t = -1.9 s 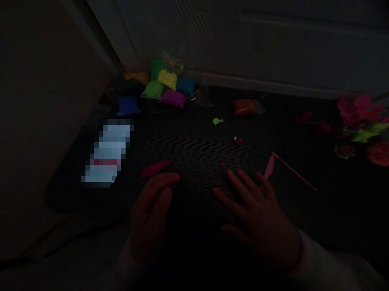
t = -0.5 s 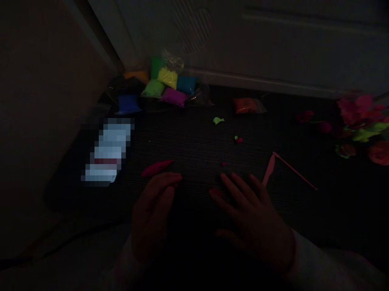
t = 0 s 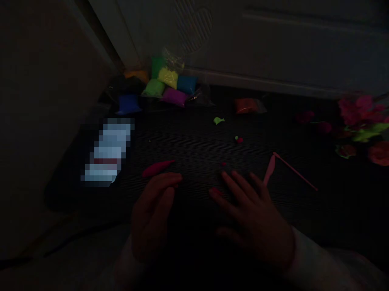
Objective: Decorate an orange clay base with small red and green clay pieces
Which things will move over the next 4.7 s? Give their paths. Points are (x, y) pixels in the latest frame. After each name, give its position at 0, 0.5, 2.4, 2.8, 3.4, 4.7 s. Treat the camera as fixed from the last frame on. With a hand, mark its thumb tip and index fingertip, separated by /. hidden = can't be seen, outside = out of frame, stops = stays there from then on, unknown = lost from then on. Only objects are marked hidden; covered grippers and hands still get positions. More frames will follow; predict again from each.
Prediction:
small red clay strip: (214, 192) (212, 186) hidden (212, 188) (216, 182) (220, 180)

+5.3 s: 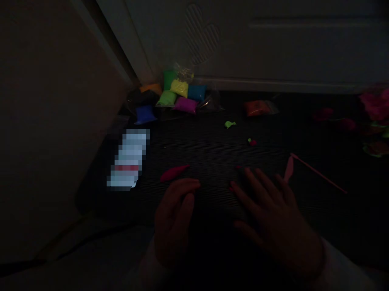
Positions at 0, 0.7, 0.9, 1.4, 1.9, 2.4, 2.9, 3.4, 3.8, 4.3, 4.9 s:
small red clay strip: (232, 185) (228, 191) (222, 203) (223, 202) (222, 202) (222, 198) (229, 192) (226, 188) (221, 199) (221, 197) (227, 182)
right hand: (228, 228)/(226, 191) (229, 231)/(226, 193) (228, 236)/(223, 196) (229, 234)/(224, 196) (228, 232)/(222, 195) (229, 232)/(222, 194) (235, 222)/(228, 188) (228, 231)/(222, 192) (228, 232)/(221, 193) (227, 229)/(220, 191) (227, 224)/(221, 187)

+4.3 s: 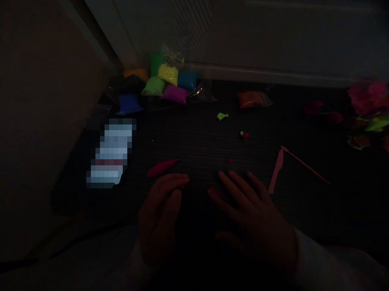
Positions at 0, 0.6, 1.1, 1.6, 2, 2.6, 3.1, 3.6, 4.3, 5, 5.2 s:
pink plastic clay knife: (276, 171) (276, 171) (276, 171) (276, 171) (276, 171) (276, 171) (279, 168) (292, 203) (245, 190) (241, 190) (240, 189)
small red clay strip: (212, 191) (218, 175) (217, 185) (211, 183) (212, 179) (213, 186) (216, 205) (225, 197) (220, 192) hidden hidden
left hand: (175, 190)/(187, 181) (176, 190)/(188, 183) (176, 190)/(189, 182) (176, 191)/(189, 182) (176, 191)/(188, 182) (176, 190)/(189, 183) (210, 209)/(213, 195) (216, 198)/(221, 195) (201, 196)/(213, 188) (206, 202)/(220, 192) (207, 202)/(220, 192)
right hand: (217, 223)/(211, 185) (217, 218)/(212, 181) (227, 212)/(216, 176) (222, 220)/(208, 184) (222, 218)/(208, 183) (223, 222)/(210, 185) (265, 215)/(264, 183) (323, 231)/(306, 213) (256, 190)/(266, 201) (248, 187)/(256, 198) (247, 186)/(253, 194)

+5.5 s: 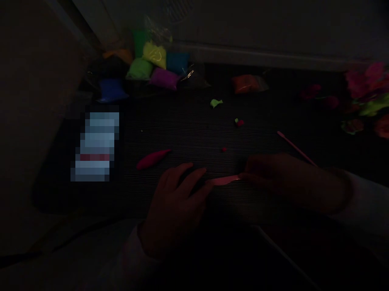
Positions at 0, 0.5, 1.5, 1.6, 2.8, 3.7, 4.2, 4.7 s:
pink plastic clay knife: (233, 178) (234, 178) (233, 179) (233, 176) (225, 180) (240, 188) (247, 217) (247, 215)
left hand: (202, 194)/(213, 183) (206, 193)/(215, 183) (196, 188)/(208, 178) (199, 191)/(212, 181) (208, 197)/(213, 184) (190, 187)/(196, 175) (212, 203)/(221, 196) (222, 219)/(230, 213)
right hand: (242, 175)/(246, 181) (241, 175)/(247, 181) (240, 174)/(247, 182) (238, 172)/(243, 179) (230, 176)/(245, 176) (251, 184)/(252, 189) (265, 220)/(254, 215) (259, 218)/(249, 214)

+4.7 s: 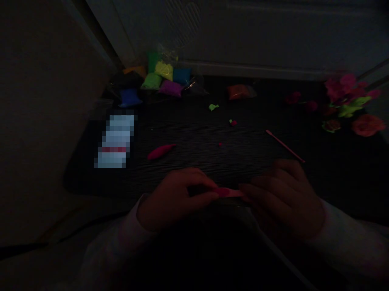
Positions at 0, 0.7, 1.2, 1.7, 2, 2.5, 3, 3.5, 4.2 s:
pink plastic clay knife: (237, 193) (232, 183) (232, 166) (233, 172) (227, 168) (207, 167) (207, 169) (215, 162) (208, 181)
small red clay strip: (221, 192) (219, 183) (211, 179) (206, 173) (208, 174) (205, 173) (205, 173) (207, 175) (204, 173)
left hand: (216, 195)/(223, 191) (212, 188)/(215, 182) (206, 184)/(210, 180) (198, 179)/(200, 171) (202, 177)/(204, 171) (204, 185)/(207, 176) (205, 190)/(208, 176) (205, 192)/(210, 175) (191, 179)/(205, 169)
right hand: (246, 194)/(239, 192) (242, 184)/(239, 191) (245, 174)/(238, 173) (241, 181)/(235, 167) (230, 170)/(227, 169) (217, 170)/(210, 166) (216, 173)/(209, 170) (225, 168)/(218, 164) (217, 183)/(211, 182)

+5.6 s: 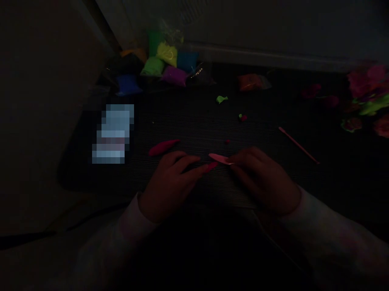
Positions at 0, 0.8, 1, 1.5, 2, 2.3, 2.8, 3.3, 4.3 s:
pink plastic clay knife: (226, 161) (208, 173) (208, 173) (214, 165) (211, 168) (210, 168) (213, 165) stops
left hand: (197, 175)/(209, 167) (192, 177)/(202, 168) (194, 177)/(203, 170) (190, 172)/(196, 163) (200, 183)/(208, 171) stops
right hand: (235, 167)/(227, 163) (224, 189)/(209, 174) (223, 189)/(209, 176) (231, 179)/(216, 167) (228, 182)/(211, 169) (230, 179)/(212, 168) stops

